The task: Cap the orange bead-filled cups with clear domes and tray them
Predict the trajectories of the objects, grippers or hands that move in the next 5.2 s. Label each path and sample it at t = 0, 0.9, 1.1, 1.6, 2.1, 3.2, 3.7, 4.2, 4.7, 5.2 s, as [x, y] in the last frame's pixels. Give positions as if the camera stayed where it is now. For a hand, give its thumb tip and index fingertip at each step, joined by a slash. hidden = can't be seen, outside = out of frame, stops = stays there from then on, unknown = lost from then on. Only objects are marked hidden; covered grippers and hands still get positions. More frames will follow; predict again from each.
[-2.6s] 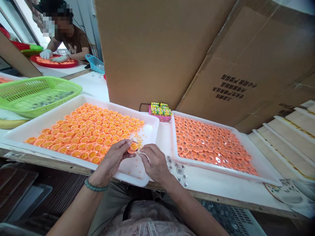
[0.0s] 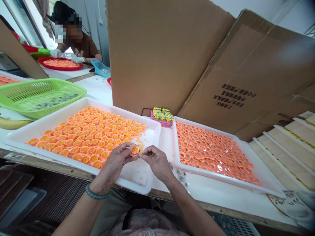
orange bead-filled cup: [135, 150] [136, 150] [135, 150] [137, 150] [135, 152] [142, 158] [197, 158] [194, 158] hidden hidden
clear plastic dome: [141, 153] [142, 150] [142, 149] [141, 150] [135, 150] [141, 157] [198, 157] hidden hidden hidden
left hand: [135, 147]/[135, 147] [135, 147]/[137, 146] [135, 147]/[137, 147] [137, 147]/[140, 148] [143, 154]/[142, 151] [149, 164]/[142, 146] [145, 156]/[142, 153] [139, 149]/[137, 148] [104, 139]/[103, 138] [106, 139]/[108, 138]
right hand: [141, 155]/[141, 153] [144, 153]/[143, 148] [145, 153]/[144, 148] [142, 154]/[142, 149] [140, 149]/[136, 151] [140, 160]/[138, 153] [198, 154]/[199, 158] [198, 154]/[199, 157] [136, 150]/[133, 153] [119, 164]/[120, 159]

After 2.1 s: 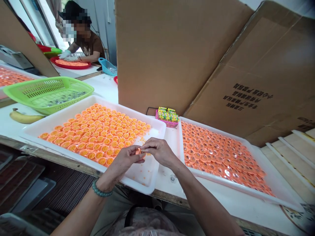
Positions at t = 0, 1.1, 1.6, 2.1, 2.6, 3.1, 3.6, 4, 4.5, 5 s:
orange bead-filled cup: [139, 151] [146, 158] [203, 161] [199, 161] hidden hidden hidden hidden hidden hidden
clear plastic dome: [139, 149] [145, 156] [204, 160] hidden hidden hidden hidden hidden hidden hidden
orange bead-filled cup: hidden hidden hidden hidden [120, 162] [123, 159] [138, 151] [140, 151] [142, 152] [142, 154]
clear plastic dome: hidden hidden hidden hidden hidden hidden hidden [177, 176] [177, 176] [170, 174]
left hand: [147, 154]/[147, 151] [152, 164]/[146, 145] [149, 156]/[146, 153] [143, 148]/[141, 147] [109, 137]/[109, 135] [111, 137]/[113, 136] [136, 149]/[140, 146] [139, 145]/[142, 147] [142, 148]/[141, 148] [143, 149]/[142, 149]
right hand: [144, 149]/[140, 150] [143, 160]/[142, 153] [204, 156]/[205, 161] [204, 157]/[205, 160] [140, 150]/[137, 152] [123, 163]/[124, 157] [140, 157]/[138, 148] [179, 180]/[180, 179] [170, 173]/[167, 168] [166, 175]/[165, 169]

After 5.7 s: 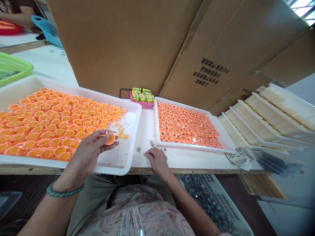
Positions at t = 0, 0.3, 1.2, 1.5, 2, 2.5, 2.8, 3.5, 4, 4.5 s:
orange bead-filled cup: [110, 138] [113, 140] [97, 134] [94, 133] [94, 132] [92, 132] [101, 134] [106, 137] stops
clear plastic dome: [146, 154] [142, 144] [113, 156] [114, 157] [116, 161] [113, 157] [116, 140] [115, 136] [116, 132] [115, 133]
left hand: [112, 134]/[111, 134] [115, 136]/[116, 134] [103, 131]/[100, 131] [103, 131]/[98, 129] [102, 131]/[99, 129] [101, 130]/[99, 129] [109, 134]/[107, 130] [114, 138]/[113, 132] [115, 140]/[115, 132] [114, 138]/[116, 132]
right hand: [146, 154]/[146, 156] [145, 144]/[143, 140] [120, 142]/[118, 145] [115, 159]/[112, 154] [116, 159]/[114, 158] [117, 157]/[113, 159] [121, 142]/[122, 139] [117, 138]/[114, 131] [120, 129]/[119, 123] [117, 129]/[120, 127]

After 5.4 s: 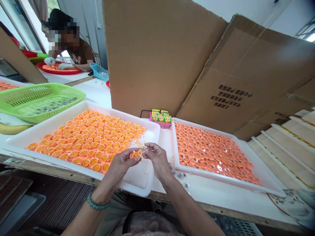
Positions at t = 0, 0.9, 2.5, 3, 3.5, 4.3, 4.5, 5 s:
orange bead-filled cup: [136, 155] [135, 154] [147, 160] [205, 163] [201, 162] hidden hidden hidden
clear plastic dome: [142, 151] [135, 153] [147, 159] [205, 162] [201, 161] hidden hidden hidden
orange bead-filled cup: hidden hidden hidden hidden hidden [126, 145] [129, 145] [133, 147]
left hand: [140, 157]/[140, 149] [137, 154]/[139, 148] [151, 165]/[143, 147] unknown
right hand: [144, 148]/[145, 145] [137, 159]/[134, 148] [147, 160]/[149, 157] [205, 159]/[208, 162] [205, 157]/[206, 158] [130, 147]/[123, 143] [132, 148]/[128, 146] [132, 151]/[131, 146]

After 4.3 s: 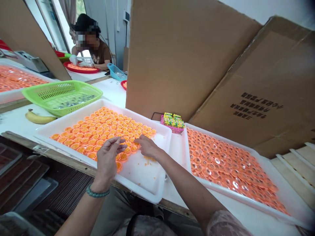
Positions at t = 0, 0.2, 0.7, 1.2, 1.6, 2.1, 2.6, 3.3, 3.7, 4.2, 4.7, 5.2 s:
orange bead-filled cup: [137, 146] [139, 147] [143, 149] [142, 153] [146, 155] [146, 155] [146, 155] [146, 157] stops
clear plastic dome: hidden hidden hidden hidden hidden hidden hidden hidden [168, 177] [173, 180] [177, 183] [171, 170]
left hand: [120, 140]/[120, 139] [120, 140]/[121, 139] [124, 141]/[125, 140] [143, 151]/[144, 149] [147, 154]/[148, 151] [147, 154]/[147, 151] [147, 153]/[147, 151] [149, 155]/[146, 152] [152, 158]/[149, 151] [151, 158]/[148, 153] stops
right hand: [140, 148]/[134, 144] [143, 150]/[138, 147] [142, 152]/[142, 147] [143, 157]/[139, 147] [154, 162]/[149, 156] [156, 165]/[149, 156] [156, 164]/[149, 155] [174, 162]/[169, 152] [172, 177]/[169, 175] [173, 184]/[171, 177] [177, 185]/[173, 185] [171, 170]/[171, 165]

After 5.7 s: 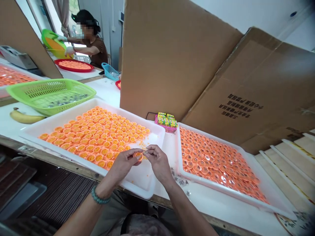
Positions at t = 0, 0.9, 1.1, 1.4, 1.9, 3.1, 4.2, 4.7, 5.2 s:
orange bead-filled cup: [138, 156] [137, 153] [138, 152] [137, 151] [138, 151] [137, 151] [208, 165] [215, 172] hidden
clear plastic dome: [145, 151] [144, 150] [144, 150] [144, 149] [143, 151] [137, 149] [209, 164] [216, 171] hidden
left hand: [144, 156]/[145, 151] [140, 150]/[140, 146] stops
right hand: [145, 153]/[146, 149] [147, 149]/[146, 145] [147, 149]/[147, 148] [147, 150]/[145, 144] [144, 152]/[143, 150] [141, 151]/[140, 148] [212, 162]/[207, 163] [215, 168]/[216, 172] [207, 156]/[205, 154]

